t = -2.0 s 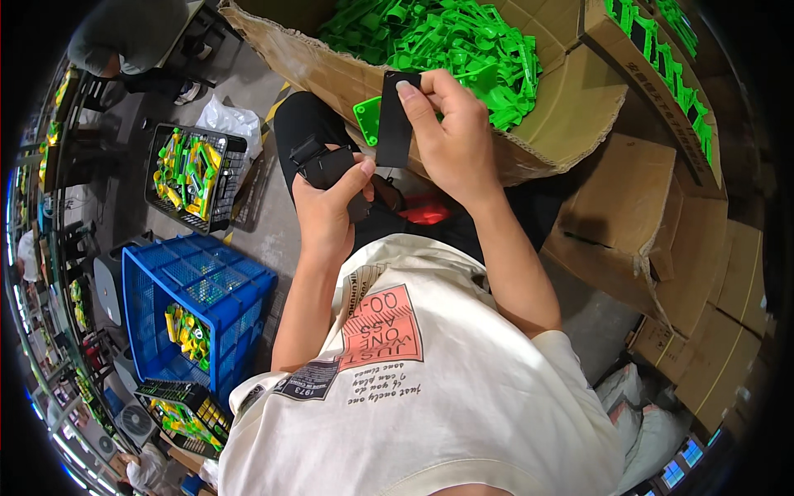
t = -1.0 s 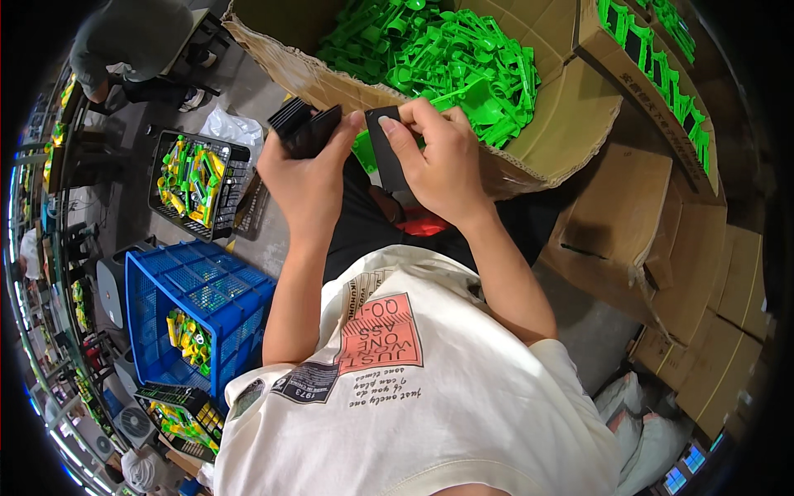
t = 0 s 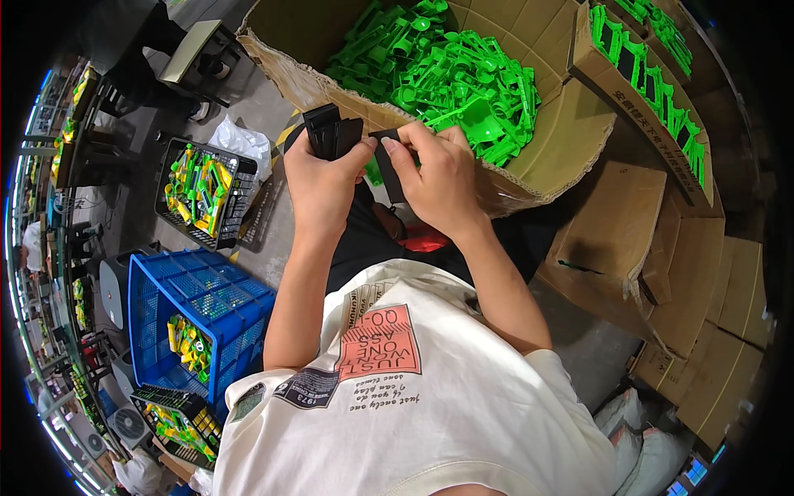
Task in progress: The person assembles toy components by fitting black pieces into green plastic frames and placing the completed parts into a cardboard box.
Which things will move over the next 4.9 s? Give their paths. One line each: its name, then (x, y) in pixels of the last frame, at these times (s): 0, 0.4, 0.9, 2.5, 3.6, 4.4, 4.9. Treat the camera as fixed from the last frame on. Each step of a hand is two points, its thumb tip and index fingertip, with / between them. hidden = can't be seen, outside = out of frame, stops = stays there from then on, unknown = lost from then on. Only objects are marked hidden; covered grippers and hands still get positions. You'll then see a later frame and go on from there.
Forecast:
stack of black panels: (331, 133) (324, 131) (323, 170) (383, 158) (381, 152) (375, 174) (357, 178)
green plastic frame: (409, 149) (409, 148) (413, 145) (450, 146) (448, 135) (451, 156) (428, 149)
black rectangular panel: (392, 165) (392, 167) (394, 167) (557, 104) (480, 114) (488, 136) (442, 143)
left hand: (373, 141)/(359, 136) (370, 145)/(356, 136) (364, 170)/(350, 166) (405, 164)/(393, 157) (406, 154)/(393, 153) (397, 170)/(388, 165) (391, 173)/(380, 176)
right hand: (391, 144)/(403, 147) (391, 144)/(404, 147) (396, 142)/(405, 145) (581, 108)/(581, 92) (504, 101)/(512, 89) (496, 128)/(513, 120) (452, 135)/(471, 134)

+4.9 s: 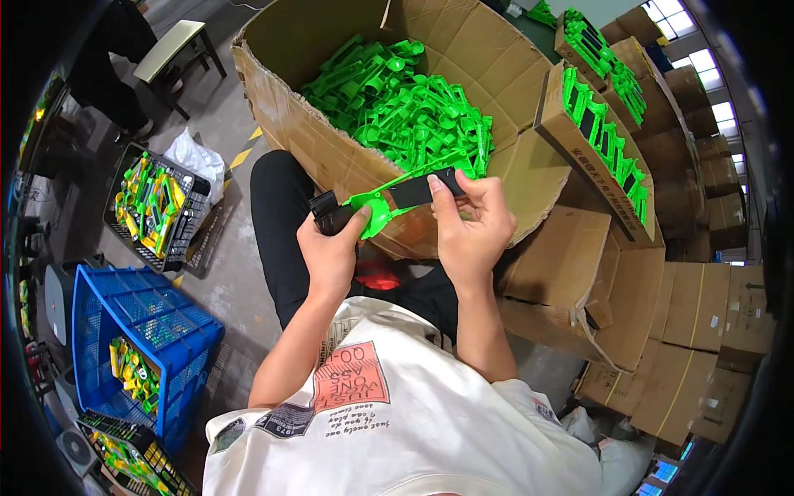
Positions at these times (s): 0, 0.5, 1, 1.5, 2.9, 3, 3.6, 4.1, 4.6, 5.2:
stack of black panels: (331, 213) (326, 211) (318, 212) (319, 206) (313, 208) (301, 212) (298, 229) (272, 247) (303, 227) (309, 217)
green plastic frame: (407, 192) (397, 189) (392, 193) (398, 193) (455, 174) (567, 122) (637, 194) hidden hidden hidden
black rectangular panel: (424, 188) (410, 181) (401, 185) (404, 191) (471, 186) (572, 132) hidden hidden hidden hidden
left hand: (365, 211)/(354, 213) (362, 208)/(351, 212) (354, 207)/(345, 209) (351, 205)/(342, 206) (341, 199)/(334, 199) (327, 197)/(322, 198) (310, 212)/(314, 215) (297, 247)/(298, 235) (318, 228)/(316, 215) (323, 214)/(319, 203)
right hand: (435, 182)/(452, 182) (422, 171)/(436, 172) (424, 171)/(439, 172) (430, 186)/(464, 181) (484, 211)/(496, 175) (561, 158)/(581, 142) (643, 184)/(649, 190) (402, 81)/(408, 78) (398, 147)/(400, 144) (398, 130)/(397, 124)

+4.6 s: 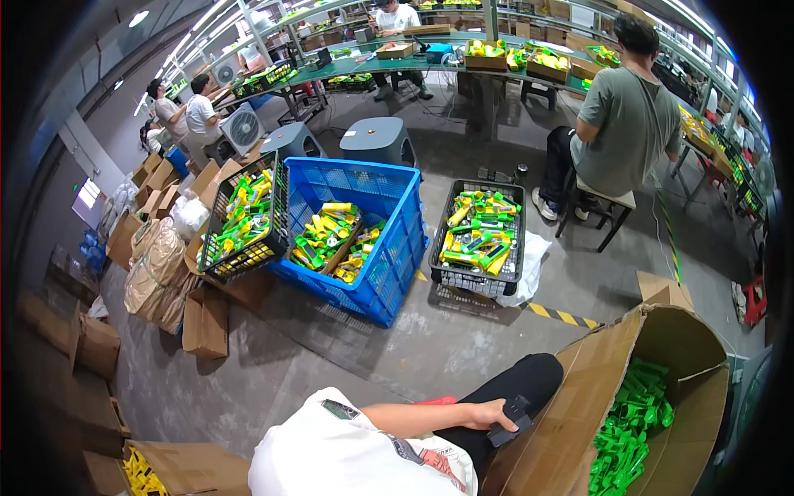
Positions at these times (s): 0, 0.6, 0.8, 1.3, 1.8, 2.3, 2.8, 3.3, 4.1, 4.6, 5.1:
stack of black panels: (511, 417) (519, 419) (523, 421) (532, 415) (525, 416) (526, 414) (551, 401) (567, 436) (538, 489) (544, 475) (547, 473)
green plastic frame: hidden hidden hidden hidden hidden hidden (605, 438) (586, 468) (595, 491) stops
black rectangular panel: hidden hidden hidden hidden hidden hidden (548, 422) (569, 463) (560, 485) (555, 483) (553, 484)
left hand: (512, 430)/(522, 424) (524, 430)/(532, 423) (528, 432)/(536, 424) (536, 425)/(543, 418) (529, 425)/(537, 420) (529, 426)/(535, 421) (562, 423)/(565, 409) (576, 454)/(576, 445) (571, 479)/(576, 480) stops
right hand: (579, 447)/(581, 447) (594, 444)/(599, 440) unknown

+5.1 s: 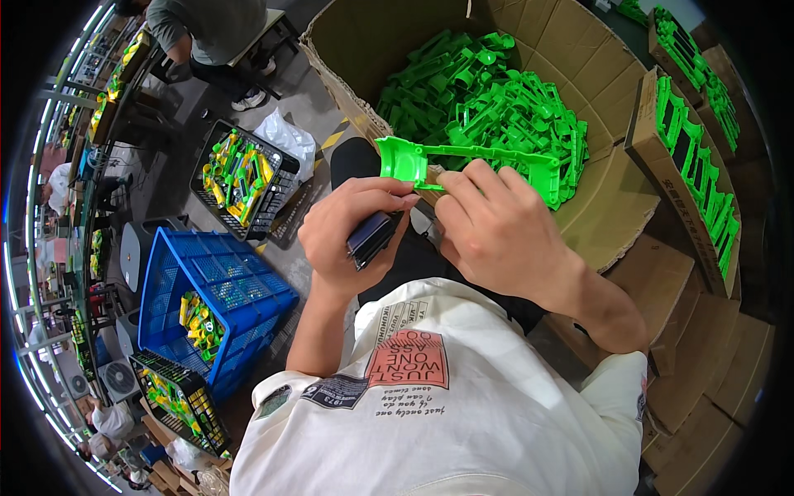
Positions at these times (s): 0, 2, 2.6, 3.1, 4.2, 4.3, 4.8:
stack of black panels: (372, 238) (390, 184) (375, 166) (404, 205) (386, 210) stops
green plastic frame: (466, 170) (487, 202) (451, 186) (474, 203) (477, 195) (477, 194) (469, 186)
black rectangular panel: (426, 221) (469, 188) (441, 214) (458, 239) (479, 195) (480, 196) (467, 185)
left hand: (410, 202)/(398, 195) (423, 188)/(402, 178) (400, 171)/(401, 176) (436, 221)/(439, 217) (432, 216)/(414, 208) stops
right hand: (451, 227)/(456, 214) (499, 198)/(509, 184) (464, 203)/(477, 203) (482, 227)/(486, 220) (490, 194)/(505, 174) (491, 193)/(504, 174) (476, 180)/(485, 161)

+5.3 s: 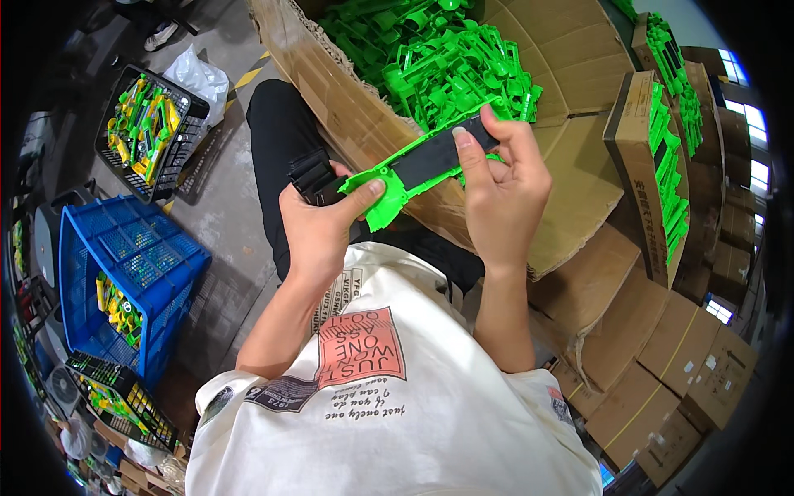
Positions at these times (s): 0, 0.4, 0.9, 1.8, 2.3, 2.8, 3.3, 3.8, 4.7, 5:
stack of black panels: (316, 179) (320, 170) (313, 159) (286, 156) (278, 163) (302, 163) (303, 163) (304, 177) (300, 198) (290, 192)
green plastic frame: (428, 161) (435, 164) (434, 181) (437, 208) (418, 201) (431, 214) (700, 196) (672, 234) hidden hidden
black rectangular panel: (440, 153) (442, 159) (444, 176) (443, 206) (427, 199) (444, 215) (696, 205) hidden hidden hidden
left hand: (378, 183)/(349, 180) (378, 188)/(352, 178) (367, 183)/(339, 167) (343, 184)/(315, 156) (341, 181)/(309, 162) (350, 190)/(323, 166) (338, 156)/(326, 142) (332, 161)/(326, 153) (308, 202)/(307, 184) (307, 195)/(302, 175)
right hand: (464, 135)/(481, 129) (483, 140)/(517, 121) (467, 168)/(509, 162) (503, 202)/(489, 200) (461, 204)/(461, 197) (473, 237)/(480, 201) (696, 193)/(700, 201) (688, 200)/(690, 207) (406, 110)/(418, 99) (404, 120)/(412, 105)

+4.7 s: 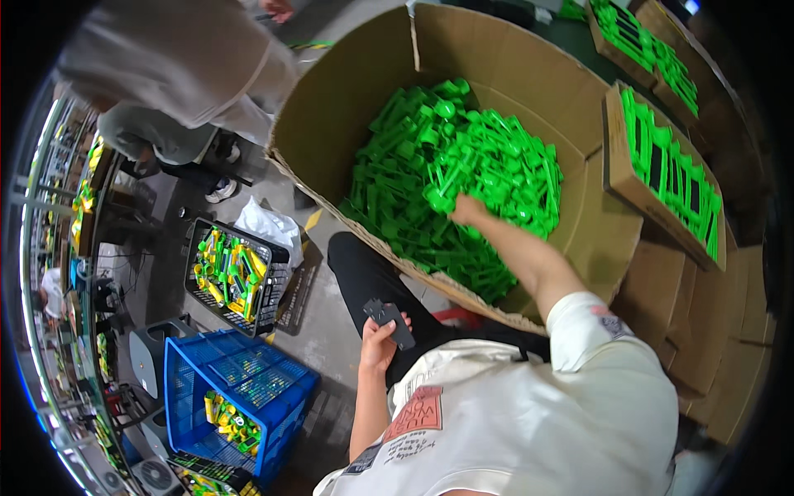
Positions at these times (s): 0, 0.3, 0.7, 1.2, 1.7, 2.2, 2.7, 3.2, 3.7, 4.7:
stack of black panels: (388, 321) (379, 318) (388, 311) (370, 300) (381, 272) (418, 341) (411, 325) (402, 320) (394, 317) (407, 323)
green plastic frame: (444, 198) (442, 205) (442, 199) (450, 260) (469, 298) (491, 294) (482, 302) (468, 272) (470, 281) (478, 294)
black rectangular panel: hidden hidden hidden (392, 309) (426, 280) (484, 269) (512, 262) (494, 282) (505, 286) (488, 284)
left hand: (396, 323)/(391, 309) (393, 318)/(386, 303) (398, 310)/(392, 295) (387, 296)/(380, 287) (413, 261)/(406, 262) (455, 333)/(435, 331) (447, 321)/(440, 319) (435, 314)/(431, 308) (436, 313)/(416, 306) (450, 318)/(439, 318)
right hand: (454, 216)/(461, 201) (457, 225)/(458, 208) (448, 226)/(447, 217) (426, 250)/(420, 249) (437, 308)/(451, 288) (479, 268)/(478, 267) (511, 265)/(502, 265) (491, 282)/(489, 281) (502, 293)/(506, 273) (500, 271)/(514, 267)

